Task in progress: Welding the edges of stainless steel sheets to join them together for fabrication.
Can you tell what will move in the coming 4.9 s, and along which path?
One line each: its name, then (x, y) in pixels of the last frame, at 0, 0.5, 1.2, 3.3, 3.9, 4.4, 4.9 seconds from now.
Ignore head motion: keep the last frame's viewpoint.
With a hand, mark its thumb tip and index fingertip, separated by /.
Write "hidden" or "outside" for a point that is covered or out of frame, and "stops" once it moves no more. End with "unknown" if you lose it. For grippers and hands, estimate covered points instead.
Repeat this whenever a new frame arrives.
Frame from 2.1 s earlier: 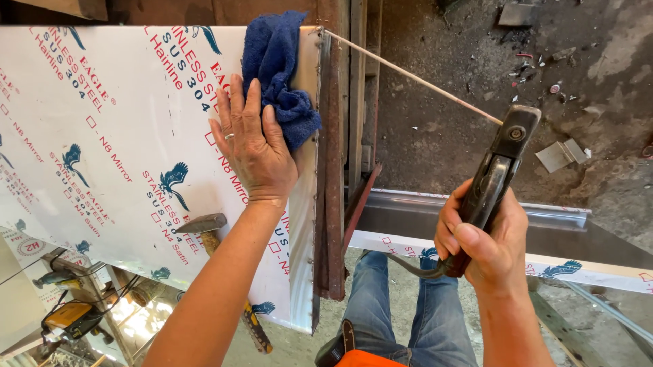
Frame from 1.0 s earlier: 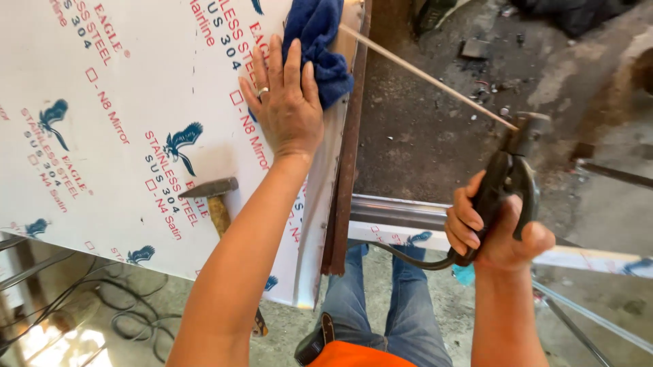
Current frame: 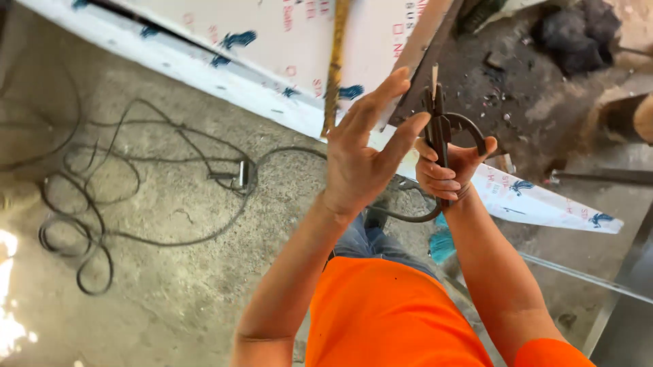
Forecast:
black electrode holder with welding rod: (438, 141) (416, 157) (589, 169) outside outside stops
hammer with yellow handle: (337, 51) (337, 51) (349, 37) (384, 25) stops
left hand: (417, 112)/(400, 77) (392, 158)/(379, 133) (361, 56)/(338, 40) unknown
right hand: (501, 137)/(439, 155) (479, 149)/(422, 174) (558, 186)/(568, 179) (584, 10)/(619, 6) outside outside outside

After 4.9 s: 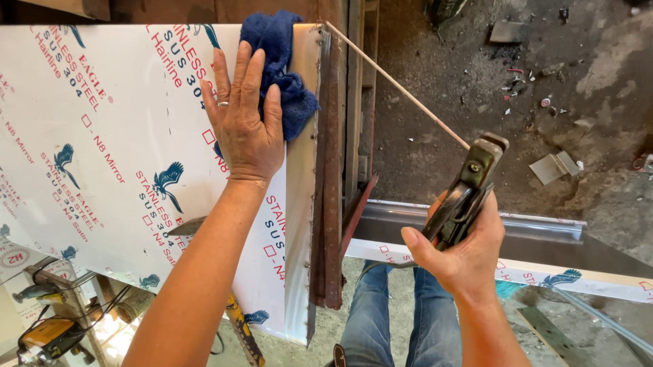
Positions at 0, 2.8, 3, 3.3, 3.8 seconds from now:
black electrode holder with welding rod: (462, 196) hidden (431, 227) (255, 304) (172, 307)
left hand: (275, 90)/(261, 56) (297, 357)/(305, 358) outside outside (256, 345)/(262, 344)

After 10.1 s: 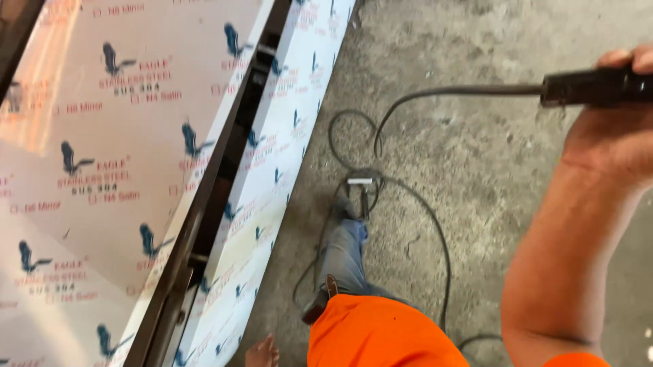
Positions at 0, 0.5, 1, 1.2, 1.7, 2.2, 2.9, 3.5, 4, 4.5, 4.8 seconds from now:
left hand: (270, 329)/(276, 341) (282, 163)/(278, 165) (191, 102)/(188, 105) outside outside outside outside outside outside outside outside

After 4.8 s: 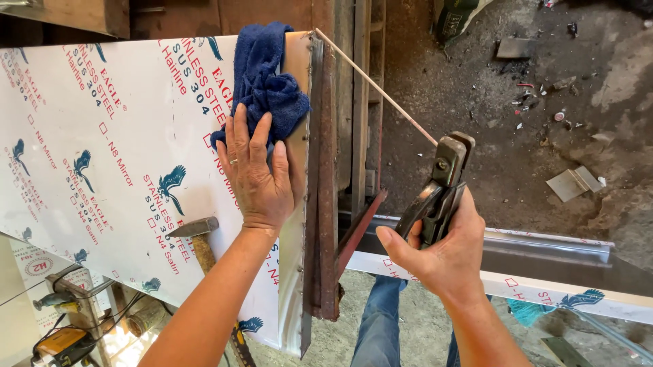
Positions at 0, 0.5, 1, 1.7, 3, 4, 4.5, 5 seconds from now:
black electrode holder with welding rod: (441, 194) (440, 191) (447, 209) (442, 224) (449, 251) (444, 249) (452, 254) (454, 271)
left hand: (280, 145)/(268, 116) (280, 144)/(266, 114) (278, 142)/(264, 112) (278, 140)/(256, 107) (280, 134)/(265, 120) (276, 133)/(264, 120) (277, 133)/(267, 122) (262, 134)/(255, 117)
right hand: (383, 229)/(424, 202) (383, 228)/(421, 206) (385, 240)/(429, 208) (379, 258)/(428, 224) (386, 285)/(433, 242) (382, 282)/(429, 241) (388, 285)/(432, 244) (389, 301)/(433, 265)

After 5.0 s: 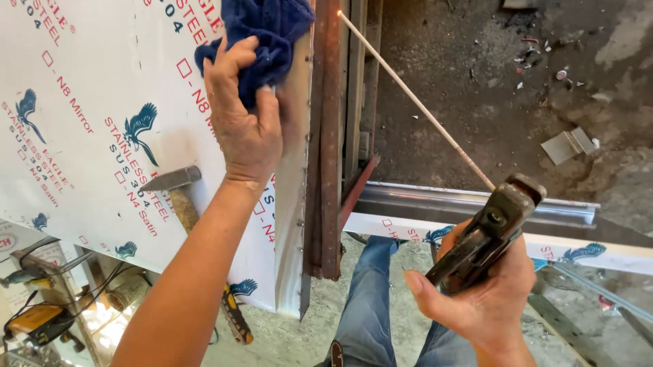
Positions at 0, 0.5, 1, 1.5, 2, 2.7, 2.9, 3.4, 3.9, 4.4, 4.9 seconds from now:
black electrode holder with welding rod: (488, 236) (473, 240) (452, 231) (450, 223) (459, 236) (455, 243) (456, 246) (457, 245) (457, 244) (464, 254) (459, 263)
blue cloth: (263, 41) (268, 42) (264, 39) (265, 35) (269, 34) (271, 41) (272, 48) (273, 46) (274, 46) (271, 49) (266, 72)
left hand: (261, 89)/(253, 66) (280, 54)/(258, 35) (252, 61)/(253, 34) (253, 62)/(253, 34) (254, 57)/(252, 31) (248, 45)/(250, 30) (244, 50)/(253, 37) (241, 54)/(252, 40) (242, 54)/(251, 38) (242, 51)/(251, 38) (237, 93)/(246, 76)
right hand: (413, 273)/(461, 233) (398, 274)/(451, 239) (380, 265)/(434, 233) (379, 260)/(432, 226) (385, 272)/(437, 231) (386, 281)/(437, 240) (386, 281)/(437, 240) (386, 282)/(437, 239) (386, 281)/(437, 237) (391, 289)/(441, 248) (388, 295)/(436, 258)

